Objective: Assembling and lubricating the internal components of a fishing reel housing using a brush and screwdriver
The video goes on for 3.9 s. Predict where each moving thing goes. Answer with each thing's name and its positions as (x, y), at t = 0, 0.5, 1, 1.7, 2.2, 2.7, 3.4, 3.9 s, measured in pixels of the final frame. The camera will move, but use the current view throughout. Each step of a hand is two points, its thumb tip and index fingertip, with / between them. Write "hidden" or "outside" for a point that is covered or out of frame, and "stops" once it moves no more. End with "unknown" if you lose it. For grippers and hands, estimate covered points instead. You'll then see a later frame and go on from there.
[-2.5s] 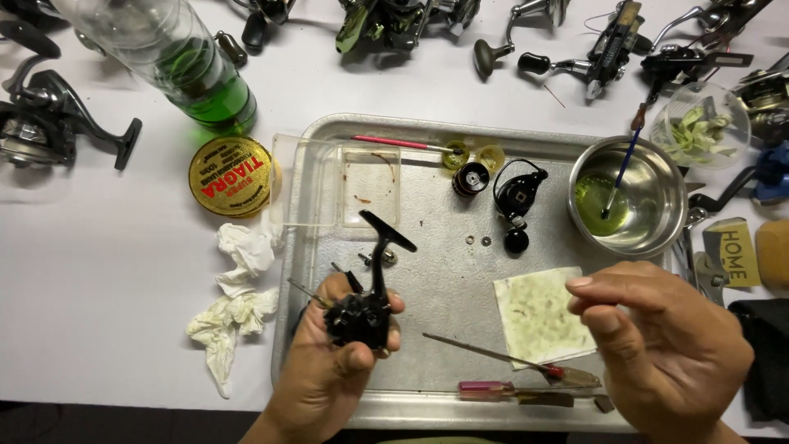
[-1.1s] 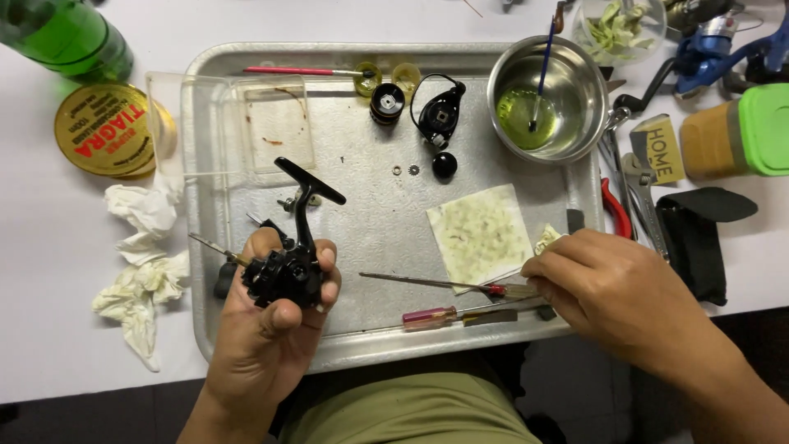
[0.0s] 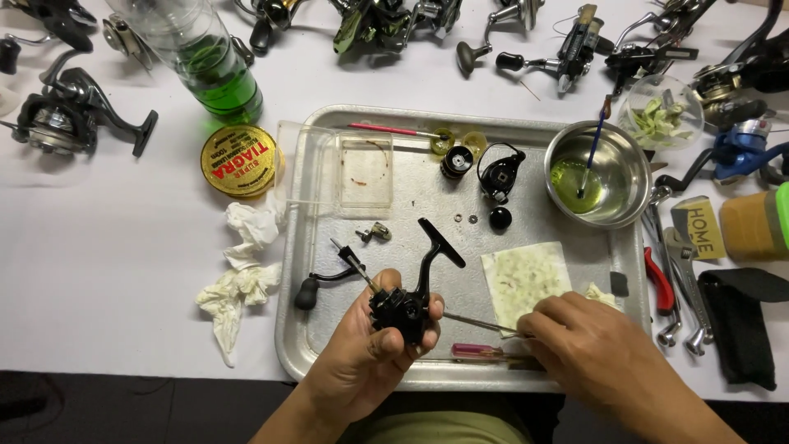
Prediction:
black fishing reel body: (406, 303) (401, 295) (417, 285) (421, 278) (414, 275) (413, 273) (415, 265) (411, 266)
long screwdriver with red handle: (508, 329) (537, 321) (624, 311) (609, 291) (602, 289) (598, 291) (589, 291) (567, 287)
left hand: (400, 341)/(388, 299) (398, 327)/(385, 294) (420, 311)/(403, 277) (429, 306)/(420, 271) (421, 308)/(400, 269) (418, 311)/(397, 272) (437, 306)/(394, 271) (435, 294)/(397, 266)
right hand: (526, 340)/(526, 329) (568, 333)/(567, 322) (684, 327)/(695, 293) (654, 309)/(675, 271) (646, 302)/(659, 279) (653, 306)/(665, 277) (633, 316)/(644, 276) (593, 311)/(613, 302)

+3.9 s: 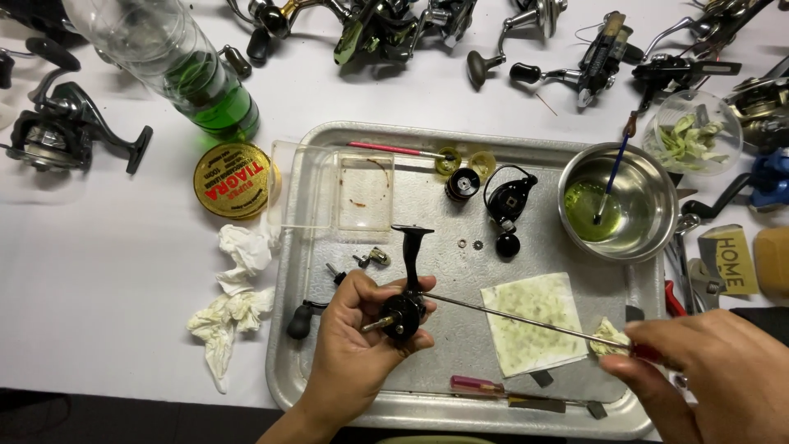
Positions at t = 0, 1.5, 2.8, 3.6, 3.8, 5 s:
black fishing reel body: (403, 306) (401, 301) (408, 302) (412, 306) (412, 311) (427, 319)
long screwdriver with red handle: (573, 333) (544, 330) (511, 338) (503, 333) stops
left hand: (428, 337)/(388, 306) (426, 322)/(395, 296) (428, 326)/(407, 300) (432, 331)/(413, 299) (428, 333)/(408, 308) (442, 342)/(419, 315)
right hand: (601, 361)/(624, 348) (583, 350)/(572, 329) (537, 366)/(521, 346) (539, 370)/(522, 336) (545, 369)/(515, 341) (539, 367)/(513, 337)

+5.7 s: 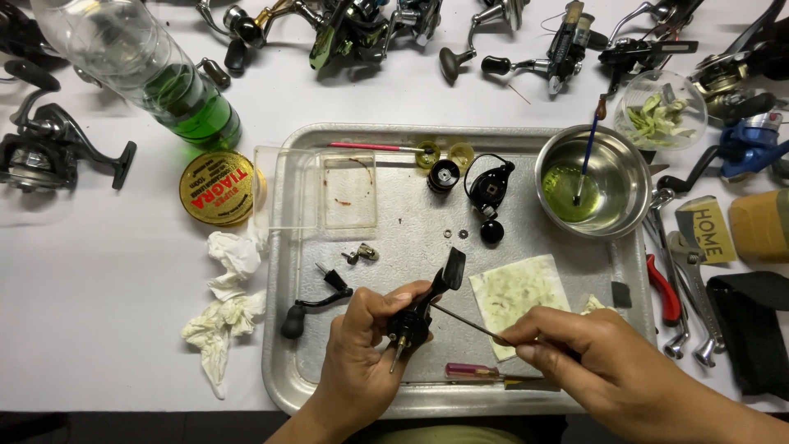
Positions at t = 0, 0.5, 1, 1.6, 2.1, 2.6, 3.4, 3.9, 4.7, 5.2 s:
black fishing reel body: (414, 318) (393, 278) (392, 280) (455, 332) (467, 325) (488, 295) (467, 307) (469, 305) (472, 319) (473, 320)
long screwdriver with red handle: (497, 337) (504, 333) (479, 333) (482, 362) (486, 399) stops
black reel crank handle: (317, 302) (317, 302) (317, 302) (317, 302) (317, 302) (333, 285) (334, 328) (371, 332) (381, 348) (381, 346)
left hand: (425, 335)/(401, 314) (396, 301)/(400, 276) (390, 299)/(397, 277) (439, 350)/(452, 326) (419, 340)/(395, 278) (344, 310)/(346, 302) (317, 325)/(339, 305) (372, 336)/(379, 327) (405, 352)/(402, 343) (399, 347)/(399, 344)
right hand: (522, 352)/(500, 349) (528, 351)/(510, 333) (504, 338)/(502, 334) (530, 305)/(478, 292) (529, 283)/(493, 293) (556, 267)/(518, 273) (533, 313)/(499, 295) (539, 311)/(503, 295) (544, 305)/(505, 304) (546, 306)/(505, 305)

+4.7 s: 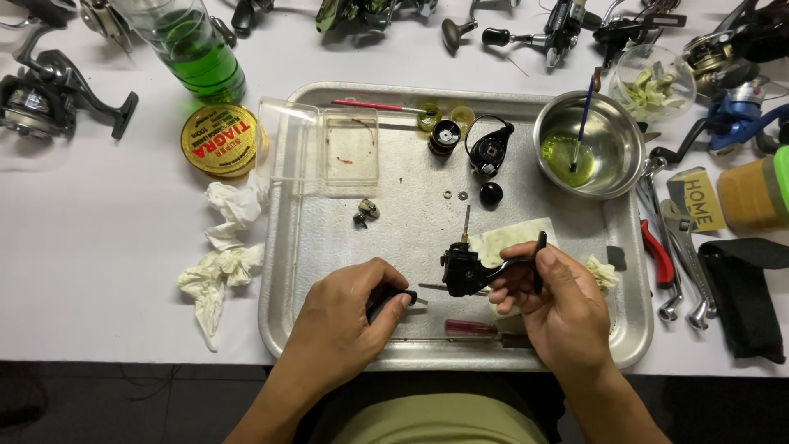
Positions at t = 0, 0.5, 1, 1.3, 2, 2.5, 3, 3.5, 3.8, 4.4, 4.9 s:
black fishing reel body: (472, 271) (473, 272) (479, 280) (476, 282) (469, 287) (469, 290) (479, 288) (489, 282) (483, 284) (472, 286) (448, 298)
black reel crank handle: (382, 296) (382, 294) (380, 297) (380, 298) (380, 297) (381, 297) (375, 293) (374, 293) (367, 285) (371, 291) (370, 297)
left hand: (407, 298)/(404, 292) (401, 292)/(400, 292) (405, 295)/(402, 292) (404, 295)/(401, 292) (405, 296)/(402, 293) (403, 293)/(402, 293) (396, 291)/(398, 289) (397, 290)/(398, 288) (386, 280)/(387, 279) (393, 283)/(387, 285) (420, 298)/(432, 278)
right hand: (544, 253)/(505, 256) (546, 254)/(506, 257) (547, 251)/(507, 261) (547, 254)/(507, 263) (541, 262)/(501, 269) (542, 263)/(502, 271) (548, 259)/(507, 267) (550, 251)/(514, 261) (552, 255)/(513, 265) (543, 258)/(504, 266) (510, 249)/(482, 267)

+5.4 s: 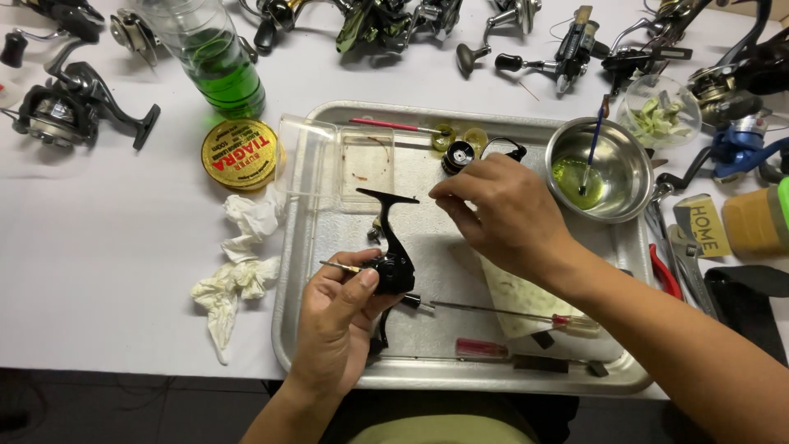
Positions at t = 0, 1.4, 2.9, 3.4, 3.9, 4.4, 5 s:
black fishing reel body: (390, 264) (411, 270) (402, 276) (406, 280) (400, 272) (392, 259) (399, 259)
long screwdriver with red handle: (524, 314) hidden (522, 312) (523, 313) (534, 306) (572, 317) (568, 338)
left hand: (373, 275)/(373, 255) (420, 294)/(399, 274) (390, 286)/(384, 274) (397, 288)/(392, 277) (390, 285)/(381, 256) (391, 274)/(376, 230) (399, 281)/(380, 234)
right hand: (439, 200)/(437, 195) (434, 307)/(436, 301) (546, 330)/(552, 329) (551, 318)/(555, 309) (566, 323)/(568, 311) (626, 346)/(627, 316) (622, 371)/(629, 339)

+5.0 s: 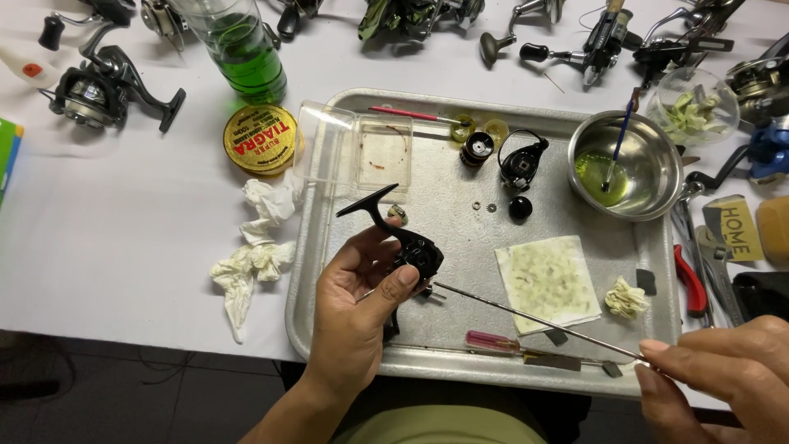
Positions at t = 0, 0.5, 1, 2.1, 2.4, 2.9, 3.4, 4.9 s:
black fishing reel body: (414, 250) (414, 253) (415, 254) (414, 255) (409, 255) (403, 254) (405, 255) (401, 260)
long screwdriver with red handle: (586, 338) (581, 338) (581, 338) (569, 333) (561, 323) (552, 321) (550, 322) (535, 323)
left hand: (414, 272)/(397, 225) (414, 273)/(395, 228) (413, 272)/(396, 226) (421, 281)/(396, 241) (422, 283)/(396, 235) (417, 279)/(393, 236) (419, 279)/(395, 236) (415, 286)/(395, 247)
right hand: (640, 374)/(650, 343) (631, 369)/(642, 340) (631, 374)/(644, 343) (597, 362)/(622, 328) (590, 345)/(604, 316) (576, 344)/(602, 328) (576, 345)/(593, 332) (576, 345)/(578, 327)

